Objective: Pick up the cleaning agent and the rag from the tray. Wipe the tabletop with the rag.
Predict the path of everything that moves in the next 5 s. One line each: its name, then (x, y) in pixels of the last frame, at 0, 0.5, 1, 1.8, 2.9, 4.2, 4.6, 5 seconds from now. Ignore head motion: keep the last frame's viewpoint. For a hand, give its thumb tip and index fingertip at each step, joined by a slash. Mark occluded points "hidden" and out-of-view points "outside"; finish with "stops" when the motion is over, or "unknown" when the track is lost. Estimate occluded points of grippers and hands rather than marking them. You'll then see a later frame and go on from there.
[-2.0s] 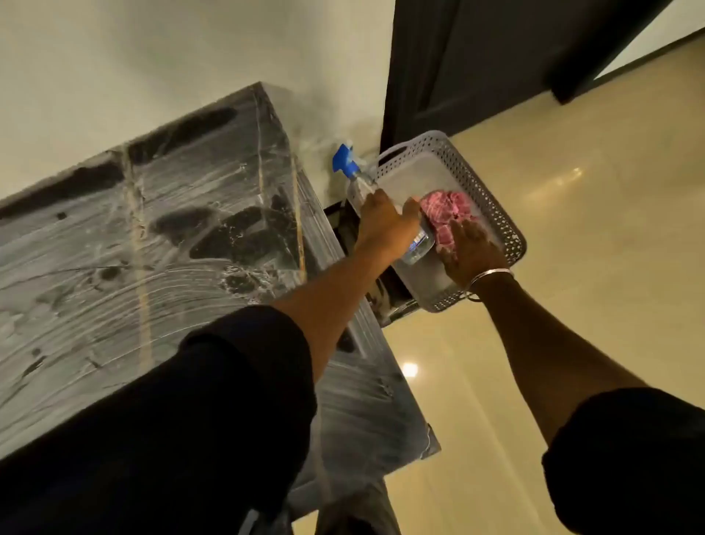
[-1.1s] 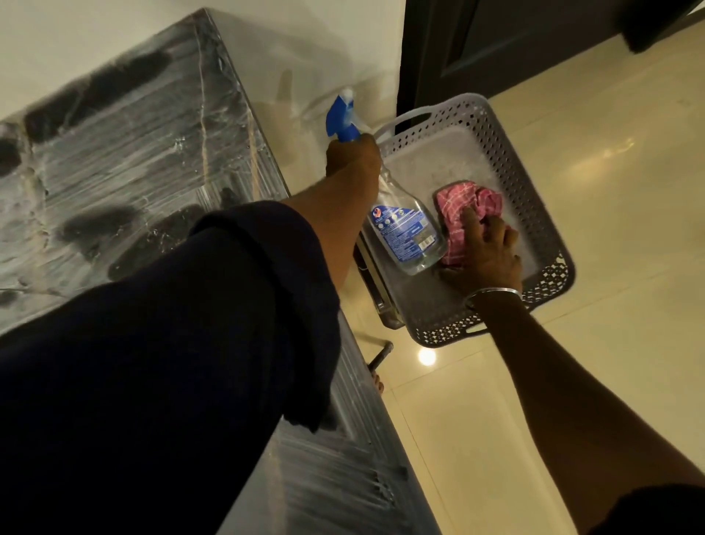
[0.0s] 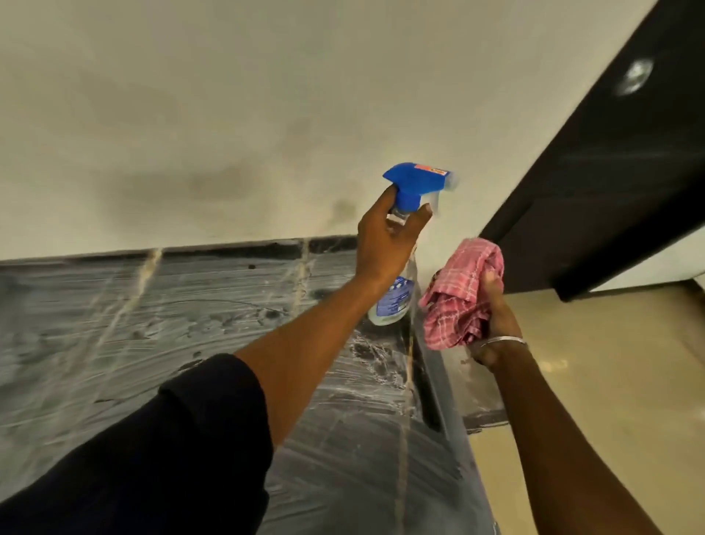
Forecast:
clear spray bottle with blue trigger head: (400, 252) (35, 381) outside outside outside outside outside outside
pink checked rag: (460, 293) (239, 360) (116, 399) (44, 419) (1, 268) outside (41, 273) outside
left hand: (424, 205)/(412, 190) (100, 322)/(95, 267) outside outside outside outside outside outside
right hand: (487, 271)/(459, 272) (219, 357)/(240, 328) (80, 401)/(127, 369) (6, 431)/(51, 386) outside/(12, 260) outside (22, 295)/(48, 274) outside

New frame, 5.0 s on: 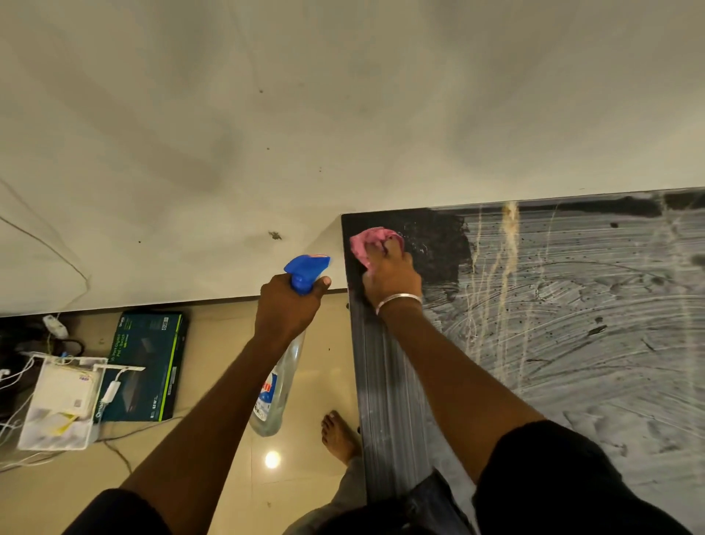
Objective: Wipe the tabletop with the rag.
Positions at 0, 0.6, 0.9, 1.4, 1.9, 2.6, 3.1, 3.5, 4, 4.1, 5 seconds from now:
clear spray bottle with blue trigger head: (284, 351) (279, 367) (284, 370) (282, 388) (310, 404) (293, 438) (277, 446) (279, 453) (281, 475) (278, 476) (275, 522)
pink checked rag: (374, 245) (347, 262) (434, 265) (351, 281) (473, 288) (428, 316) (380, 327) (440, 333) (369, 345) (360, 348) (366, 382)
left hand: (322, 277)/(307, 292) (316, 290)/(302, 307) (327, 295)/(311, 307) (321, 313)/(308, 326) (352, 326)/(338, 336) (340, 358)/(325, 363) (328, 366)/(311, 366) (330, 370)/(313, 378) (329, 389)/(311, 395) (327, 391)/(310, 393) (322, 435)/(310, 445)
right hand: (372, 272)/(374, 242) (341, 292)/(345, 260) (424, 291)/(433, 261) (343, 312)/(348, 279) (460, 314)/(472, 286) (422, 345)/(429, 308) (363, 358)/(374, 324) (433, 363)/(441, 327) (360, 379)/(366, 342) (350, 384)/(351, 345) (357, 417)/(359, 375)

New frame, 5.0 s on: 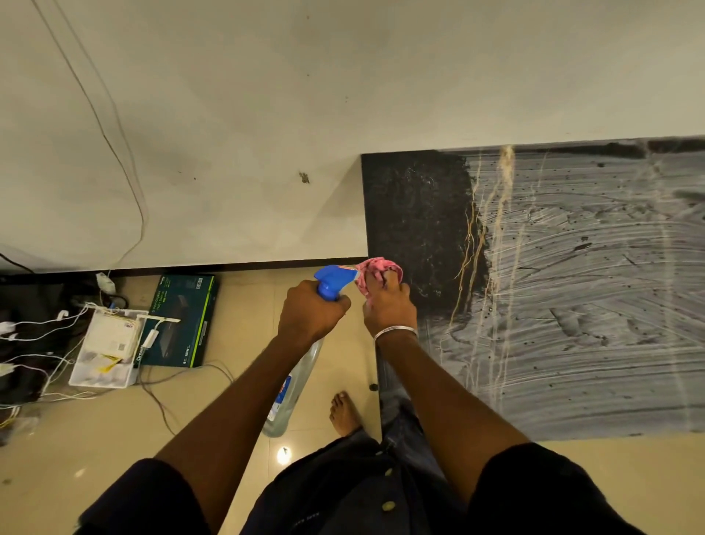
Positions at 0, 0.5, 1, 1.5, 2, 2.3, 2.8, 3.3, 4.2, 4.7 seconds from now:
clear spray bottle with blue trigger head: (303, 353) (325, 364) (321, 383) (309, 388) (317, 398) (322, 402) (310, 415) (324, 430) (325, 453) (339, 451)
pink checked rag: (378, 274) (477, 277) (401, 291) (443, 293) (455, 304) (465, 311) (416, 323) (432, 338) (430, 372) (445, 379)
left hand: (342, 293)/(332, 300) (364, 302)/(354, 309) (356, 320)/(346, 329) (350, 326)/(339, 332) (360, 336)/(349, 339) (364, 342)/(353, 344) (353, 349)/(342, 355) (366, 364)/(355, 369) (367, 385)/(354, 388) (386, 388)/(374, 391)
right hand: (370, 301)/(373, 269) (459, 302)/(472, 275) (397, 319)/(399, 287) (428, 318)/(439, 289) (446, 333)/(455, 299) (447, 336)/(460, 306) (414, 351)/(417, 315) (421, 365)/(434, 331) (419, 403)/(430, 366) (440, 418)/(442, 378)

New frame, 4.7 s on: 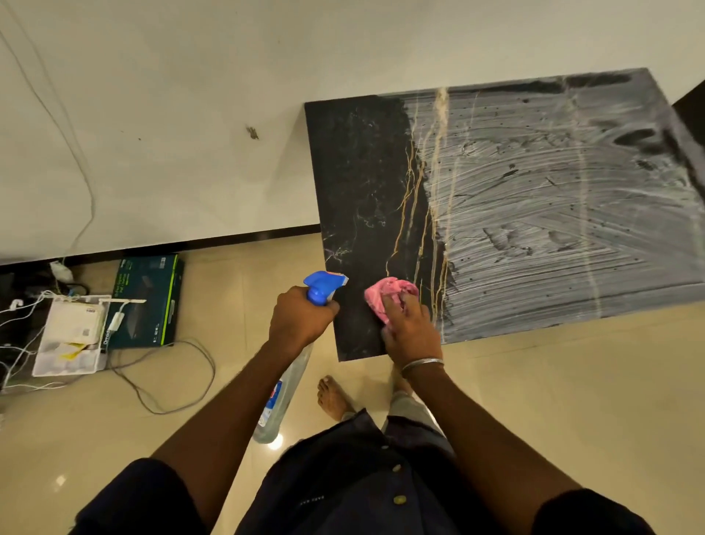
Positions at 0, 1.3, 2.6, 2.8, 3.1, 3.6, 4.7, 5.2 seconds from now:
clear spray bottle with blue trigger head: (292, 360) (392, 336) (359, 282) (351, 271) (351, 267) (363, 254) (365, 232) (353, 220)
pink checked rag: (390, 296) (465, 264) (416, 226) (484, 213) (436, 208) (481, 190) (466, 170) (436, 159)
left hand: (332, 302)/(322, 306) (425, 278)/(412, 277) (395, 224)/(379, 220) (388, 219)/(373, 215) (386, 216)/(372, 213) (396, 205)/(380, 201) (395, 185)/(385, 181) (381, 172)/(370, 167)
right hand: (387, 330)/(388, 296) (456, 293)/(463, 263) (414, 252)/(414, 222) (473, 237)/(483, 211) (428, 232)/(436, 205) (472, 213)/(479, 189) (450, 189)/(462, 171) (428, 182)/(433, 161)

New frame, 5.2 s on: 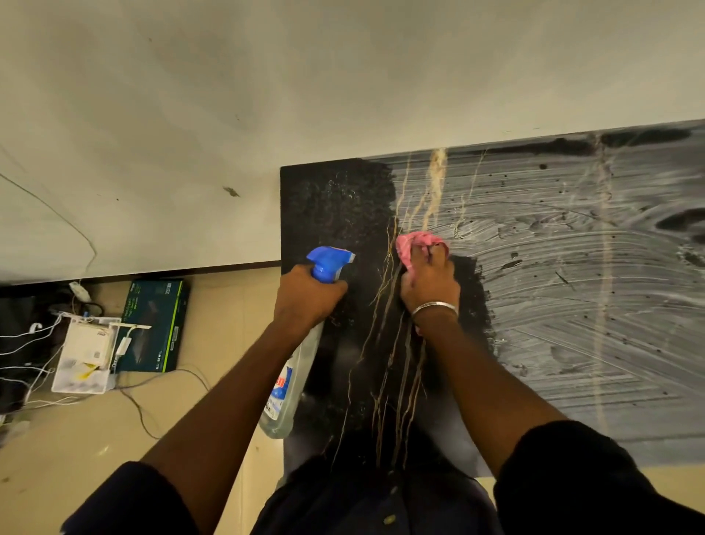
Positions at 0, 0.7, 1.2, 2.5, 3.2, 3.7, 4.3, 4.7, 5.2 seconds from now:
clear spray bottle with blue trigger head: (302, 344) (298, 331) (301, 311) (306, 266) (299, 265) (329, 268) (397, 272) (409, 275) (423, 279)
pink checked rag: (420, 248) (366, 234) (451, 212) (386, 180) (336, 164) (486, 149) (431, 161) (534, 145) (440, 188)
left hand: (341, 284)/(330, 274) (333, 268)/(321, 261) (337, 253)/(326, 246) (339, 211)/(326, 207) (329, 209)/(318, 206) (362, 210)/(351, 209) (422, 213)/(413, 209) (434, 214)/(424, 211) (446, 209)/(427, 216)
right hand: (408, 276)/(417, 248) (358, 262)/(364, 228) (433, 233)/(450, 213) (379, 204)/(387, 179) (330, 189)/(334, 169) (478, 168)/(484, 151) (428, 187)/(426, 163) (518, 168)/(529, 150) (437, 216)/(437, 189)

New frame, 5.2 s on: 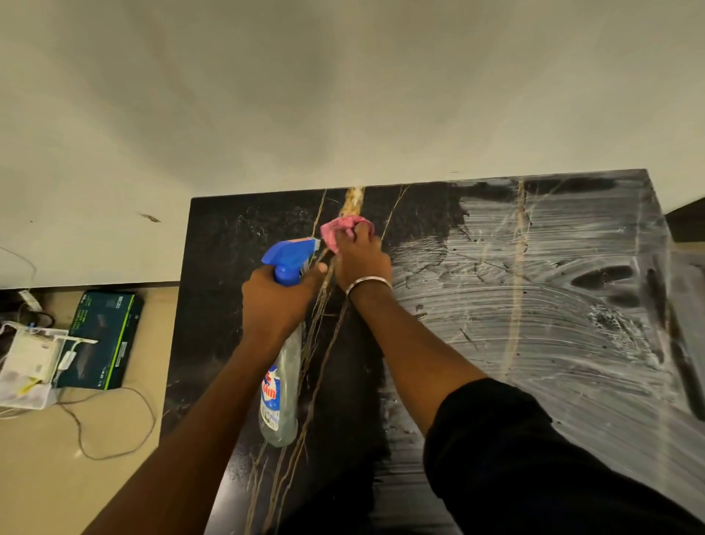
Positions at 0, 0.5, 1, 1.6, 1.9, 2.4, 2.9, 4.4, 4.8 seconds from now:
clear spray bottle with blue trigger head: (283, 344) (296, 348) (289, 358) (296, 379) (280, 391) (285, 415) (294, 438) (270, 467) (269, 479)
pink checked rag: (346, 232) (451, 231) (386, 252) (389, 272) (363, 283) (454, 333) (420, 375) (379, 349) (464, 354)
left hand: (315, 268)/(300, 272) (326, 280)/(315, 279) (318, 289)/(308, 285) (329, 308)/(317, 304) (317, 323)/(305, 317) (343, 358)/(325, 342) (355, 383)/(341, 358) (324, 397)/(310, 388) (323, 405)/(308, 394)
right hand: (341, 261)/(344, 232) (432, 251)/(449, 231) (378, 281)/(384, 251) (376, 301)/(388, 270) (357, 312)/(361, 280) (448, 321)/(455, 305) (422, 364)/(399, 352) (358, 381)/(376, 348) (446, 381)/(463, 351)

